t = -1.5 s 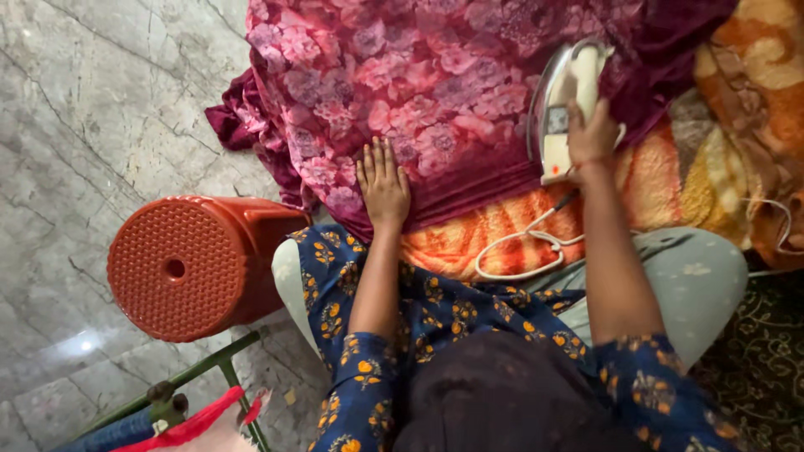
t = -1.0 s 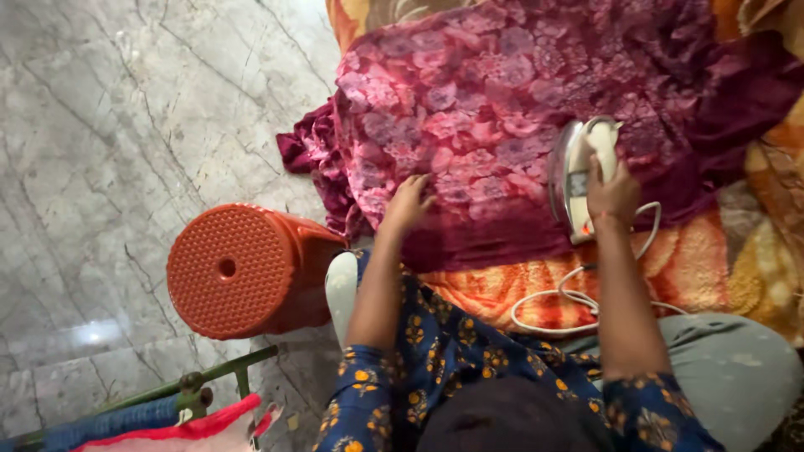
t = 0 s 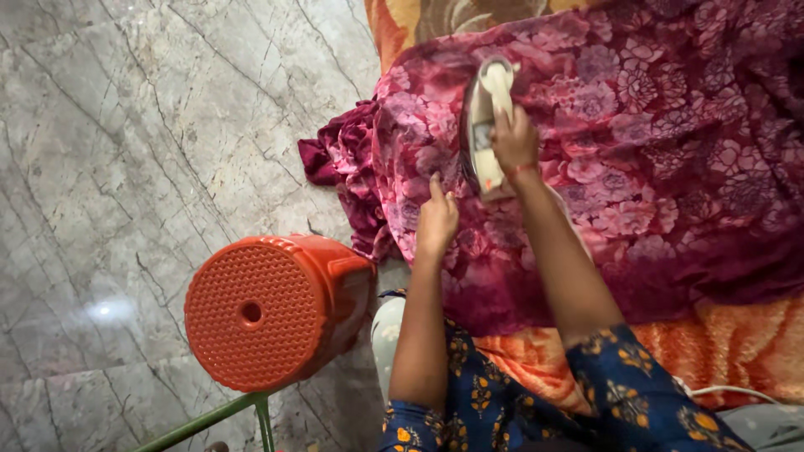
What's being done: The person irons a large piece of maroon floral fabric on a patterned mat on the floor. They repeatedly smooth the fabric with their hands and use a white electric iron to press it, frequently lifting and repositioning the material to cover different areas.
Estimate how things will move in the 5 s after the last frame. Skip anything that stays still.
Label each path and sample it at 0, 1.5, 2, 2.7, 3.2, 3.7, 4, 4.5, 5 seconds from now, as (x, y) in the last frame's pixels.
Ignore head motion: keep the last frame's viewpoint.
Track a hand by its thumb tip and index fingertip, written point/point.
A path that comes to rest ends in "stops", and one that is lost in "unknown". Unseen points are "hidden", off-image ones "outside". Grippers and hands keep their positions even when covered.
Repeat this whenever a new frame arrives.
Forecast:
white electric iron: (490, 128) (571, 144) (579, 104) (657, 155) (678, 167) (650, 56) (678, 115) (769, 280) outside
left hand: (451, 193)/(434, 172) (519, 190)/(514, 152) (533, 194)/(522, 156) (527, 193)/(516, 157) (527, 194)/(517, 163) (536, 195)/(528, 163) (534, 195)/(527, 164) (553, 321)/(559, 297) (572, 314)/(580, 296)
right hand: (500, 110)/(497, 119) (579, 125)/(600, 116) (597, 83)/(603, 82) (673, 138)/(695, 131) (702, 145)/(709, 151) (660, 27)/(677, 19) (694, 86)/(713, 93) (794, 262)/outside outside

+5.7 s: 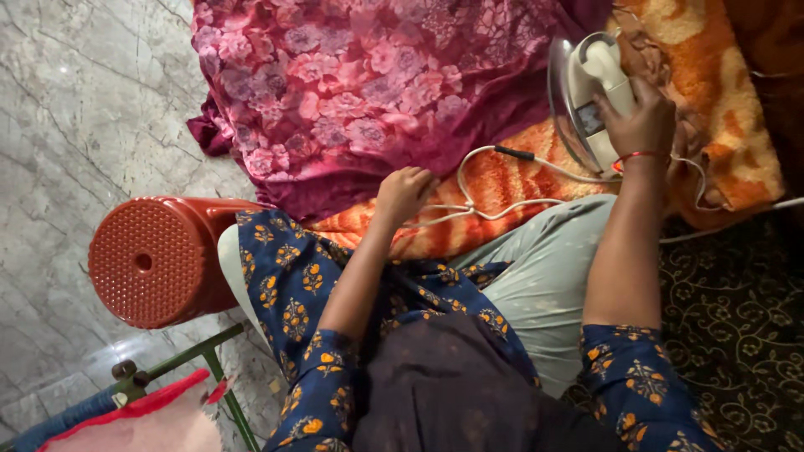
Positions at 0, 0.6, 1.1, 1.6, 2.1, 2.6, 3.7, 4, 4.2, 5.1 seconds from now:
white electric iron: (593, 107) (602, 97) (540, 93) (480, 126) (394, 193) (306, 219) (590, 138) (613, 149) (610, 150) (589, 155)
maroon floral fabric: (383, 75) (367, 82) (381, 96) (397, 107) (378, 126) (389, 110) (370, 101) (372, 88) (370, 78) (383, 90)
left hand: (436, 178)/(428, 177) (503, 116)/(506, 109) (363, 191)/(350, 180) (324, 216)/(325, 208) (302, 245)/(291, 229) (275, 208)/(278, 213) (352, 200)/(353, 191) (358, 201)/(350, 186) (348, 189)/(340, 171) (304, 175)/(288, 154)
right hand: (599, 99)/(619, 87) (601, 93)/(639, 69) (572, 91)/(588, 72) (536, 103)/(523, 95) (444, 166)/(430, 164) (346, 201)/(349, 177) (629, 126)/(638, 118) (621, 143)/(649, 126) (589, 136)/(641, 105) (536, 117)/(535, 109)

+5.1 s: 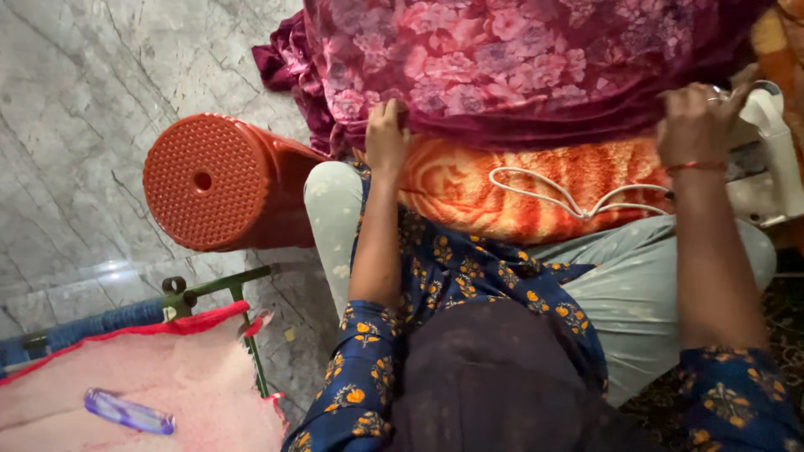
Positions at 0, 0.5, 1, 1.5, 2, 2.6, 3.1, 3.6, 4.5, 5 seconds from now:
maroon floral fabric: (509, 56) (518, 37) (514, 14) (577, 19) (591, 46) (587, 33) (586, 39) (590, 43) (598, 45) (599, 51)
left hand: (404, 125)/(397, 100) (429, 134)/(423, 113) (379, 100)/(404, 75) (348, 97)/(362, 69) (384, 98)/(397, 92) (409, 83)/(419, 76) (459, 89)/(439, 91) (397, 99)/(390, 90) (440, 108)/(448, 90) (485, 109)/(490, 94)
right hand: (659, 121)/(661, 112) (468, 102)/(453, 104) (519, 80)/(504, 77) (792, 27)/(771, 2) outside outside outside outside outside outside

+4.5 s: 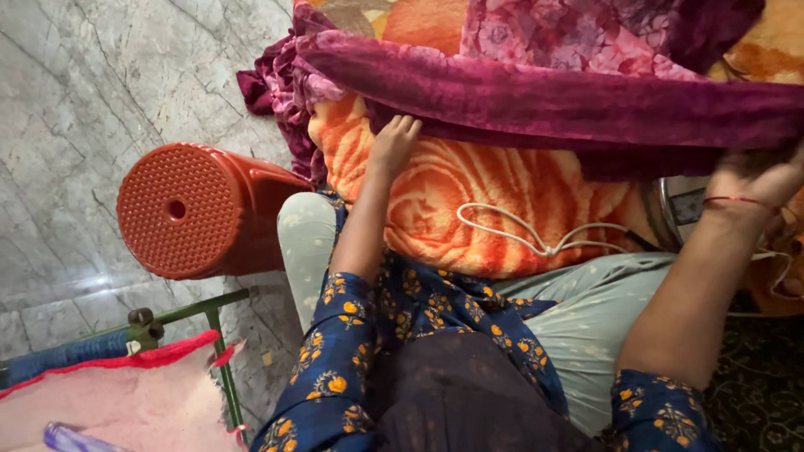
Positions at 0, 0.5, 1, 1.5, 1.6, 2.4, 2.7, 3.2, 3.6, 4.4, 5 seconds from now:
maroon floral fabric: (559, 85) (561, 90) (567, 82) (569, 79) (569, 83) (569, 75) (571, 78) (564, 78) (539, 61) outside outside
left hand: (411, 137)/(418, 121) (454, 140)/(458, 126) (446, 114)/(447, 101) (413, 121)/(413, 112) (409, 116)/(408, 108) (408, 111)/(409, 97) (377, 113)/(376, 104) (338, 125)/(337, 112) (316, 92)/(314, 78) outside (316, 101)/(315, 92)
right hand: outside outside/(800, 107) outside outside outside outside outside outside/(787, 84) (718, 39)/(702, 22) outside (711, 4)/(700, 7)

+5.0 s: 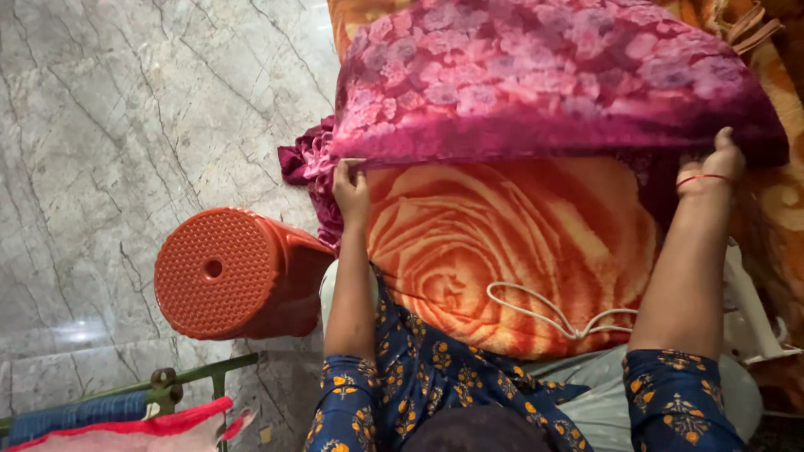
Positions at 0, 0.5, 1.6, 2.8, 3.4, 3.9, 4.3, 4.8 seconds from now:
white electric iron: (744, 308) (744, 308) (744, 308) (615, 274) (419, 241) (425, 271) (426, 291) (425, 291)
maroon floral fabric: (546, 82) (532, 109) (518, 160) (512, 173) stops
left hand: (358, 171)/(358, 163) (369, 195)/(367, 188) (420, 285)/(419, 278) (435, 282)/(439, 277) (394, 238)/(390, 226) (422, 225)/(415, 204) (425, 232)/(399, 210) (422, 238)/(390, 215)
right hand: (732, 116)/(720, 117) (699, 158)/(721, 165) (750, 223)/(751, 228) (654, 240)/(640, 243) (435, 230)/(435, 214) (440, 258)/(441, 245) (438, 282)/(440, 262) (436, 282)/(443, 261)

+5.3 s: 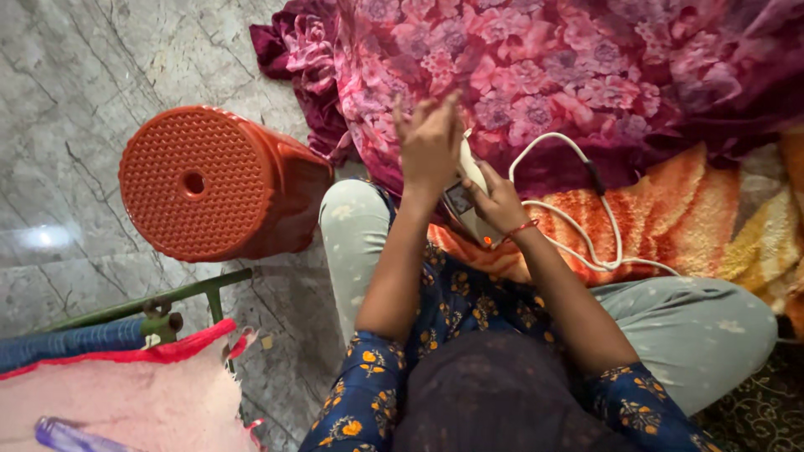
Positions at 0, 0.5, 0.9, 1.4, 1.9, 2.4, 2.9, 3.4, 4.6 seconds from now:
white electric iron: (467, 191) (437, 85) (492, 149) (510, 87) (586, 145) (639, 70) (604, 102) outside (444, 21)
left hand: (459, 117)/(454, 96) (397, 98)/(393, 84) (442, 118)/(429, 91) (443, 121)/(430, 88) (438, 122)/(430, 89) (439, 122)/(431, 89) (429, 67)/(414, 46) (440, 74)/(423, 23) (376, 20)/(363, 12)
right hand: (465, 181)/(468, 163) (440, 60)/(461, 51) (497, 127)/(520, 115) (518, 56)/(540, 47) (597, 116)/(618, 115) (658, 39)/(683, 35) (619, 90)/(646, 73) outside outside

